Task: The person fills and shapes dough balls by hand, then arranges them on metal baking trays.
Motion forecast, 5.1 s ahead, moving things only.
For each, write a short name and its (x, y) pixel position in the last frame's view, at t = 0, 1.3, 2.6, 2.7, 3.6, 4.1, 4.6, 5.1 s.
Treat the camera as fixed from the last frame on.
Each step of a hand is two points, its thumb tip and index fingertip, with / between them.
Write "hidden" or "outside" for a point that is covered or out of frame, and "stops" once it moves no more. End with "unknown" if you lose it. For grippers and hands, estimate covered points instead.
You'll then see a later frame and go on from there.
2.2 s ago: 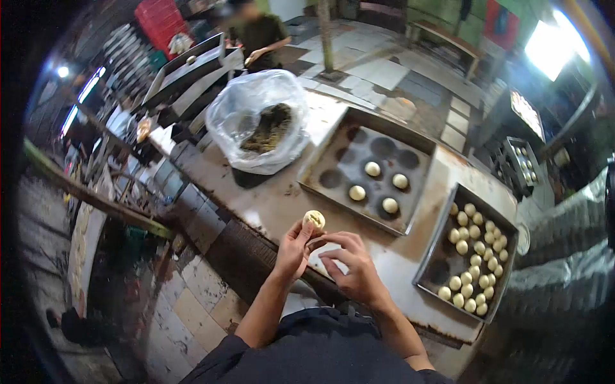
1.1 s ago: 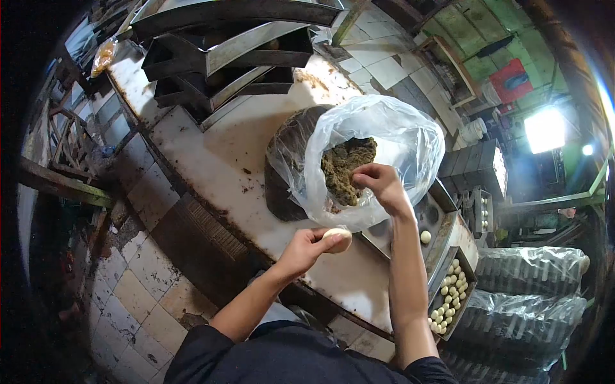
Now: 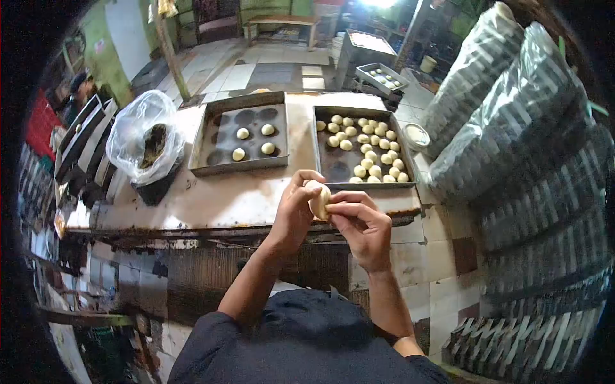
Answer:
pale dough ball: (318, 200) (299, 202) (217, 137) stops
pale dough ball: (346, 145) (346, 145) (346, 145) (346, 145) (221, 182) (155, 224) (196, 193) (209, 197)
left hand: (317, 186)/(325, 183) (206, 209)/(210, 210) (186, 180)/(189, 179) (205, 193)/(209, 192) (201, 159)/(208, 156) (128, 204)/(132, 205) (143, 178)/(154, 178) (169, 187)/(181, 182)
right hand: (331, 216)/(333, 201) (282, 194)/(284, 192) (211, 157)/(205, 147) (265, 148)/(261, 142) (209, 159)/(209, 153) (144, 152)/(144, 148) (143, 155)/(146, 153) (174, 184)/(171, 177)

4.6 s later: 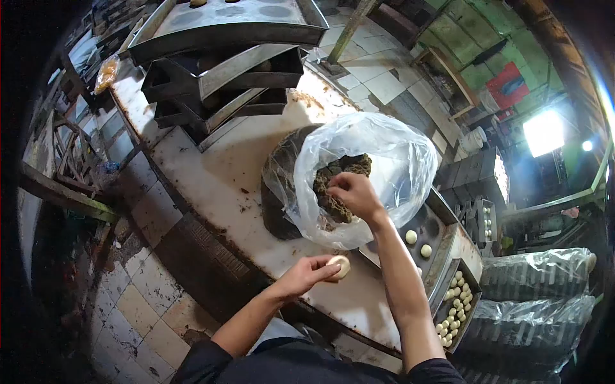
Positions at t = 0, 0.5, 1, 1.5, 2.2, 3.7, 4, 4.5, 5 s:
pale dough ball: (337, 266) (357, 296) (422, 361) (437, 373) (390, 318) (377, 241) stops
pale dough ball: (439, 328) (439, 328) (439, 328) (439, 328) (439, 328) (439, 328) (439, 328) (439, 327) (386, 308)
left hand: (334, 263)/(341, 264) (367, 317)/(378, 313) outside outside (403, 379)/(411, 365) (371, 300)/(369, 289) (375, 341)/(372, 333) (425, 355)/(423, 347) (393, 315)/(392, 304)
right hand: (333, 192)/(334, 188) (388, 337)/(390, 328) outside outside (398, 337)/(401, 333) (383, 266)/(389, 252) (428, 319)/(431, 315) (441, 327)/(442, 328) (412, 340)/(416, 335)

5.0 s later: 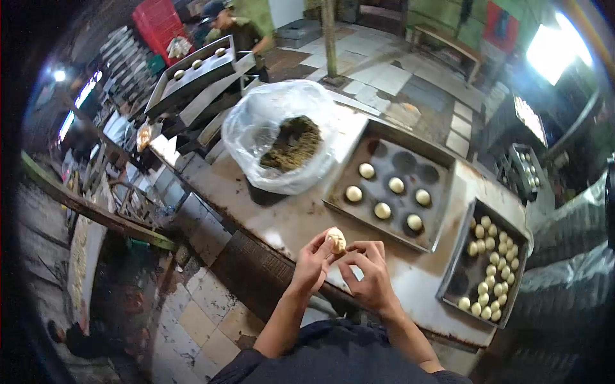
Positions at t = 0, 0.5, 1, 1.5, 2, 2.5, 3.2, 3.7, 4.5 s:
pale dough ball: (334, 240) (252, 193) (256, 209) (293, 256) (416, 376) outside (384, 301) (403, 272) (419, 230)
left hand: (331, 240)/(337, 232) (241, 186)/(251, 186) (244, 200)/(255, 201) (276, 263)/(292, 259) outside outside (362, 350)/(368, 332) (312, 254)/(318, 245) (314, 233)/(320, 228)
right hand: (344, 264)/(346, 256) (263, 158)/(265, 152) (274, 164)/(270, 158) (284, 274)/(275, 264) outside/(426, 383) outside (376, 308)/(379, 302) (394, 265)/(397, 267) (415, 222)/(421, 216)

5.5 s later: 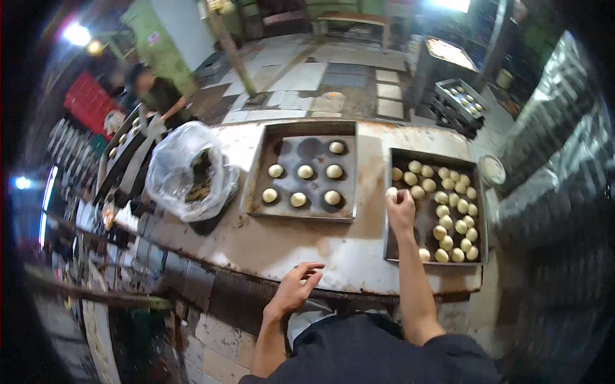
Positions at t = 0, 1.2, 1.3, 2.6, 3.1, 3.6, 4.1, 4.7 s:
pale dough ball: (392, 194) (184, 246) (190, 245) (347, 324) (348, 308) (328, 254) (331, 257) (352, 257)
left hand: (318, 275)/(320, 264) (172, 243)/(178, 243) (177, 242)/(183, 241) (339, 346)/(349, 329) (344, 335)/(353, 326) (290, 292)/(288, 273) (245, 225)/(251, 219) (250, 211)/(259, 210)
right hand: (389, 196)/(393, 199) (210, 179)/(210, 176) (211, 182)/(212, 181) (353, 366)/(351, 361) (353, 353)/(359, 342) (316, 261)/(320, 254) (316, 243)/(319, 240) (337, 241)/(342, 241)

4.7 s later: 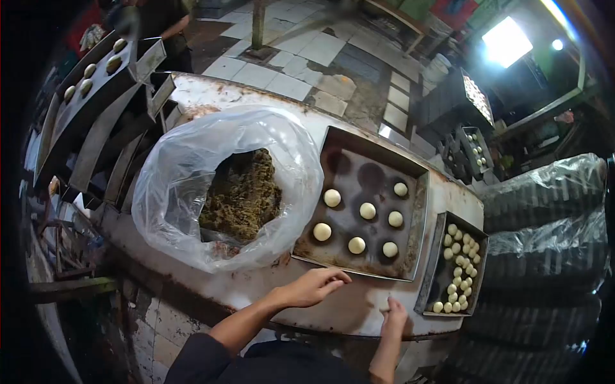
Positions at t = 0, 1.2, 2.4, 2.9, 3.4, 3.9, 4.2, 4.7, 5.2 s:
pale dough ball: (390, 306) (371, 178) stops
pale dough ball: (448, 253) (445, 251) (210, 293) (253, 281) (369, 369) outside outside outside (374, 302)
left hand: (341, 284)/(347, 280) (440, 333)/(438, 327) (206, 300)/(209, 287) (245, 294)/(250, 277) outside/(374, 375) outside outside outside (358, 351)/(362, 334)
right hand: (390, 297)/(391, 295) (450, 256)/(450, 255) (237, 203)/(238, 200) (238, 249)/(230, 234) outside outside outside outside (368, 313)/(375, 307)

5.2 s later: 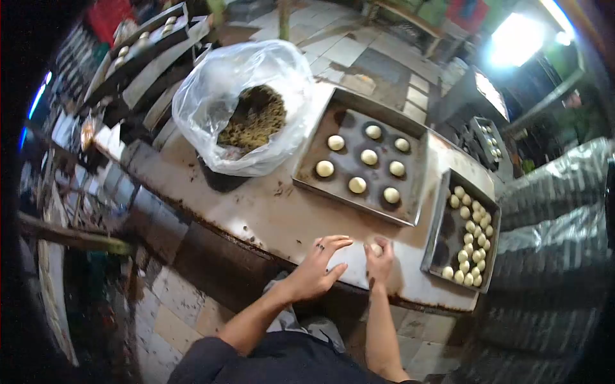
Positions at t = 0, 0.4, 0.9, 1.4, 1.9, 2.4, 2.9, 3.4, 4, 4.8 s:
pale dough ball: (375, 249) (383, 250) (394, 270) (401, 257) (344, 124) stops
left hand: (344, 268)/(350, 245) (338, 230)/(342, 221) (398, 302)/(397, 290) (377, 305)/(372, 292) (259, 248)/(257, 243) (206, 195)/(205, 194) (240, 230)/(237, 228) (276, 294)/(269, 289) (220, 205)/(219, 204) (225, 200)/(220, 197)
right hand: (366, 252)/(374, 247) (376, 242)/(379, 242) (389, 264)/(390, 262) (401, 255)/(405, 249) (333, 128)/(337, 124) (242, 224)/(239, 219) (295, 229)/(293, 225) (297, 240)/(294, 237) (267, 233)/(266, 229) (352, 163)/(353, 152)

